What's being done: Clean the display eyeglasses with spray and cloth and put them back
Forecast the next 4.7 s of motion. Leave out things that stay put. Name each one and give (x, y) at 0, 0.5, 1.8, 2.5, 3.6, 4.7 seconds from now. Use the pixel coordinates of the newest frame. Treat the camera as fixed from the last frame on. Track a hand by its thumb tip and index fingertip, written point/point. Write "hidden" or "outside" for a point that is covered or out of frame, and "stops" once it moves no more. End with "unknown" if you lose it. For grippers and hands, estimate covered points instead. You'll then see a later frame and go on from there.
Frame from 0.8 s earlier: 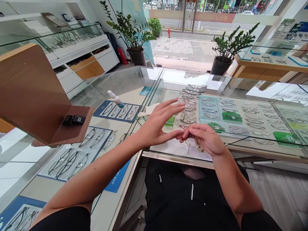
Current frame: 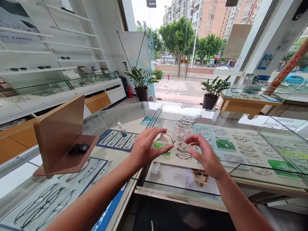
thin rose-gold eyeglasses with tag: (176, 142) (200, 47) hidden (191, 93) (144, 108) (149, 108)
left hand: (173, 146)/(168, 131) (186, 65)/(157, 16) unknown
right hand: (188, 148)/(187, 141) (221, 77)/(253, 22) unknown

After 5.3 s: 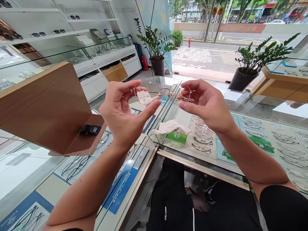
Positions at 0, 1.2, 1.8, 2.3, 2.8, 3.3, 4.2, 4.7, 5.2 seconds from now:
thin rose-gold eyeglasses with tag: (164, 92) (172, 102) (198, 122) (197, 127) (198, 127) hidden hidden hidden hidden
left hand: (159, 105)/(143, 83) (166, 103)/(179, 116) (174, 115)/(179, 123) (172, 115)/(177, 123) (171, 115)/(176, 124) (174, 118)/(177, 127) (141, 150)/(136, 134) (141, 149)/(136, 133) (138, 153)/(136, 135)
right hand: (178, 105)/(178, 86) (177, 106)/(176, 107) (199, 120)/(204, 123) (195, 128)/(200, 132) (197, 130)/(200, 134) (211, 113)/(217, 124) (247, 148)/(254, 140) stops

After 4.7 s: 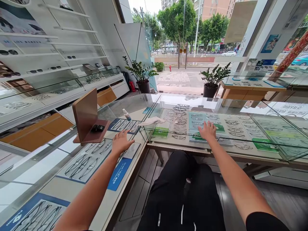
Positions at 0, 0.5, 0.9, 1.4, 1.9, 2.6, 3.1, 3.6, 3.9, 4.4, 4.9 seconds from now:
thin metal-rimmed eyeglasses: hidden hidden hidden hidden hidden hidden (181, 105) (177, 99) (178, 100) (179, 100) (183, 98)
left hand: (133, 139)/(129, 131) (131, 143)/(129, 132) (132, 140)/(129, 132) (133, 137)/(129, 132) (171, 115)/(172, 115) (173, 115)/(174, 117) (180, 104)/(179, 106) (177, 99)/(176, 102) stops
right hand: (199, 126)/(205, 122) (199, 126)/(205, 121) (199, 126)/(205, 122) (199, 126)/(204, 122) (200, 126)/(204, 123) (199, 126)/(204, 123) (197, 124)/(199, 122) (178, 102)/(178, 102) (178, 104)/(181, 107) (180, 102)/(182, 106) (188, 99)/(188, 99)

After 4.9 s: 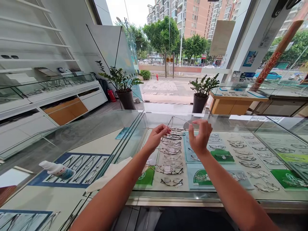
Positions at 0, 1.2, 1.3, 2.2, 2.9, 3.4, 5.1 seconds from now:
beige cleaning cloth: (111, 174) (111, 174) (111, 174) (111, 174) (138, 146) (175, 129) hidden
thin metal-rimmed eyeglasses: (180, 124) (181, 126) (181, 127) (193, 122) (189, 122) (181, 125) (191, 121)
left hand: (169, 128)/(169, 132) (173, 131)/(173, 134) (174, 132)/(174, 135) (154, 150)/(156, 142) (139, 132)/(135, 133) (172, 122)/(171, 125) unknown
right hand: (190, 126)/(189, 126) (171, 137)/(171, 132) (171, 137)/(171, 132) (181, 131)/(180, 125) (181, 130)/(180, 125) (180, 131)/(178, 126) (183, 130)/(181, 127)

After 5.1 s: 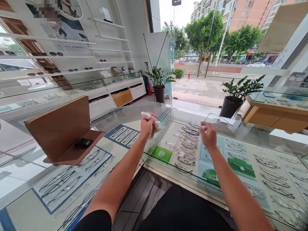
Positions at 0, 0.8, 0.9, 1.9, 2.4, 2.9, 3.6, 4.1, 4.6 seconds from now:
beige cleaning cloth: hidden (181, 131) (181, 130) (178, 133) (178, 134) hidden hidden (184, 122) (188, 127)
small white spray bottle: hidden (181, 118) (181, 119) (187, 123) (188, 125) (169, 111) (168, 112) (173, 115) (173, 115)
thin metal-rimmed eyeglasses: (211, 121) (197, 122) (196, 122) (196, 121) (202, 120) (205, 121) (206, 121) (204, 121) (202, 121)
right hand: (201, 127)/(200, 124) (196, 129)/(192, 127) (195, 130)/(190, 128) (196, 130)/(189, 128) (202, 126)/(195, 124) stops

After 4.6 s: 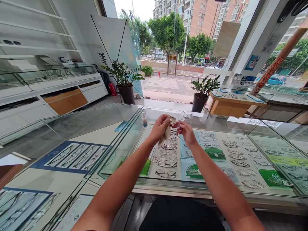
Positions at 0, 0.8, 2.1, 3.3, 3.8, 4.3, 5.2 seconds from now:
beige cleaning cloth: (166, 132) (175, 123) (178, 123) (176, 124) (177, 124) (177, 124) (177, 121)
left hand: (172, 118)/(170, 119) (172, 122)/(173, 120) (174, 123)/(174, 126) (174, 123)/(173, 124) (175, 122)/(171, 127) (175, 123)/(174, 126) (175, 123)/(175, 120)
right hand: (180, 125)/(175, 124) (176, 129)/(172, 131) (173, 132)/(170, 132) (173, 126)/(169, 132) (173, 127)/(170, 133) (173, 127)/(170, 132) (173, 127)/(168, 129)

